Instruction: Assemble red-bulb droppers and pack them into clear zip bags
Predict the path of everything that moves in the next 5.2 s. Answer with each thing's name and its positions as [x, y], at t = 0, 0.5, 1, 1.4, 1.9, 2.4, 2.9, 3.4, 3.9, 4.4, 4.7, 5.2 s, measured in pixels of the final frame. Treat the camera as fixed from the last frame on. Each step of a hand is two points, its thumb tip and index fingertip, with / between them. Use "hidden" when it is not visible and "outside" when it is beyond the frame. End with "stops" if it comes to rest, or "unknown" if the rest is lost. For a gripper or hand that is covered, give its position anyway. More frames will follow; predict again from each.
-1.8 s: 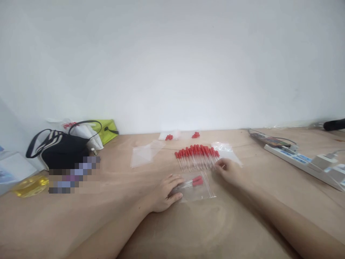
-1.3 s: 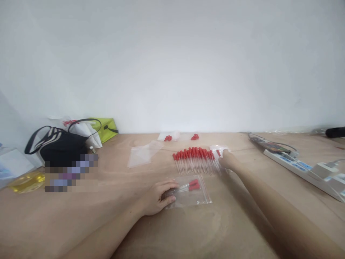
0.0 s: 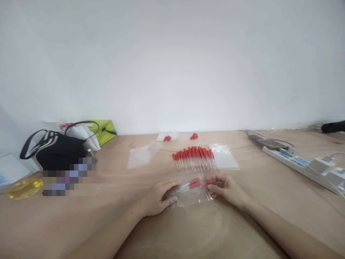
red-bulb dropper: [201, 187] [190, 189] [190, 189] [190, 189] [190, 189] [190, 189] hidden hidden hidden hidden hidden hidden
red-bulb dropper: hidden hidden [213, 159] [220, 154] [222, 172] [212, 180] [200, 189] [192, 191] [192, 191] [192, 191] [192, 191] hidden
red-bulb dropper: hidden hidden hidden [224, 161] [224, 161] [224, 161] [224, 161] [224, 161] [224, 158] [217, 174] [212, 181] [207, 183]
left hand: [176, 199]/[180, 184] [176, 198]/[181, 185] [176, 200]/[184, 195] [176, 200]/[184, 196] [176, 199]/[184, 194] [176, 200]/[183, 194] [176, 200]/[184, 190] [176, 200]/[184, 193] [177, 202]/[187, 195] [176, 201]/[186, 193] [177, 201]/[186, 192] [177, 201]/[185, 187]
right hand: [208, 188]/[207, 183] [210, 170]/[210, 173] [215, 161]/[213, 159] [218, 155]/[217, 152] [221, 168]/[225, 162] [211, 179]/[215, 175] [208, 192]/[201, 191] [212, 174]/[212, 177] [221, 155]/[222, 153] [218, 167]/[219, 161] [213, 173]/[215, 169] [209, 180]/[213, 181]

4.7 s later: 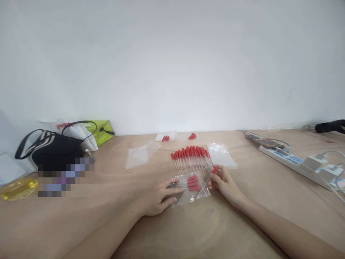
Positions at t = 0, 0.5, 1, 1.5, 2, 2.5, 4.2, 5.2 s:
clear zip bag: [190, 189] [190, 187] [190, 188] [189, 189] [192, 201] [182, 209] [160, 161] [160, 161]
clear zip bag: [143, 153] [143, 153] [143, 153] [143, 153] [143, 153] [143, 153] hidden [189, 193]
red-bulb dropper: [209, 179] [205, 181] [196, 188] hidden hidden hidden hidden hidden
left hand: [175, 200]/[184, 191] [175, 200]/[183, 186] [175, 200]/[183, 186] [175, 202]/[183, 186] [177, 203]/[184, 188] [179, 204]/[183, 184] unknown
right hand: [211, 172]/[213, 168] [207, 178]/[211, 179] [203, 182]/[204, 186] [200, 186]/[203, 191] [199, 190]/[205, 191] [191, 192]/[196, 193] [199, 188]/[201, 189] [214, 157]/[214, 152]

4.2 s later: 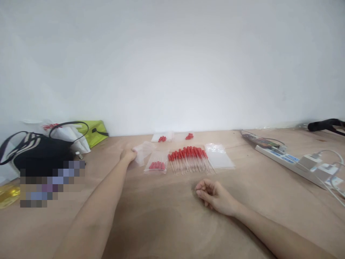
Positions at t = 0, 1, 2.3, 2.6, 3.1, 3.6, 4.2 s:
clear zip bag: hidden [186, 199] [191, 197] [190, 197] [192, 198] [196, 199] [199, 200]
red-bulb dropper: [209, 161] [211, 156] [202, 191] [196, 196] [191, 199] [197, 199] [197, 199]
red-bulb dropper: hidden [211, 163] [211, 163] [211, 163] [211, 163] [211, 163] [218, 163]
right hand: [196, 191]/[198, 192] [211, 158]/[211, 153] [202, 193]/[206, 190] [204, 193]/[203, 186] [202, 198]/[204, 192] [216, 163]/[218, 165] [217, 155]/[216, 154]

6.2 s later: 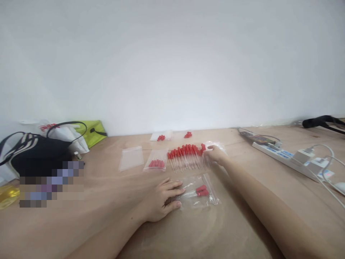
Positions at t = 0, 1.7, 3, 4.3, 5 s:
red-bulb dropper: [205, 154] [199, 189] hidden hidden hidden
red-bulb dropper: hidden hidden [216, 172] [200, 188] hidden
right hand: [203, 154]/[207, 148] [203, 184]/[206, 188] [216, 168]/[220, 160] [208, 191]/[202, 187] [205, 154]/[206, 153]

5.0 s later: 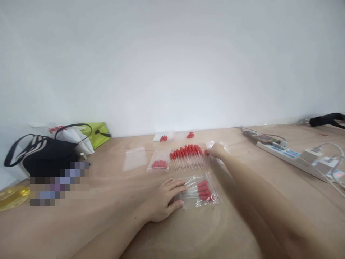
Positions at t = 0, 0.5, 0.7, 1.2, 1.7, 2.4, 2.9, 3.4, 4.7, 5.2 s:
clear zip bag: [199, 192] [199, 191] [199, 191] [199, 191] [198, 189] [198, 189] [199, 189] [186, 184] [160, 159] [160, 159]
clear zip bag: [135, 158] [135, 158] [135, 158] [135, 158] [135, 158] [135, 158] [135, 158] [135, 158] [130, 151] [190, 202]
red-bulb dropper: [208, 158] [220, 155] [226, 153] [224, 166] [208, 176] [194, 181] hidden hidden hidden hidden
left hand: [182, 204]/[189, 190] [183, 204]/[189, 189] [183, 203]/[189, 190] [183, 203]/[189, 190] [182, 202]/[188, 183] [182, 202]/[189, 187] [175, 191]/[180, 180] [184, 175]/[185, 178] [125, 152]/[125, 152] [185, 189]/[187, 183]

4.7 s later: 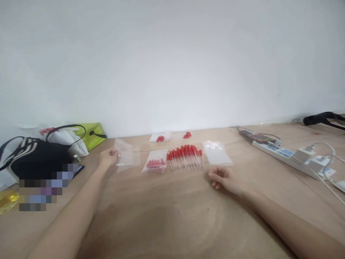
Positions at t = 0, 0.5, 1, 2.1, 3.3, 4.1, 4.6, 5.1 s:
clear zip bag: [125, 153] [185, 205] [193, 200] [197, 195] [197, 193] [198, 189] stops
red-bulb dropper: [202, 158] [203, 158] [204, 155] [224, 170] [206, 185] [197, 188] stops
left hand: [120, 154]/[120, 155] [181, 191]/[183, 185] [186, 219]/[193, 197] [185, 202]/[190, 189] [184, 201]/[193, 188] [185, 202]/[190, 188] [182, 202]/[188, 191] [181, 198]/[186, 189]
right hand: [209, 174]/[213, 177] [201, 152]/[202, 150] [199, 150]/[199, 151] [228, 163]/[229, 160] [204, 189]/[209, 186] [204, 184]/[205, 192] [210, 169]/[212, 169] [195, 156]/[195, 150]

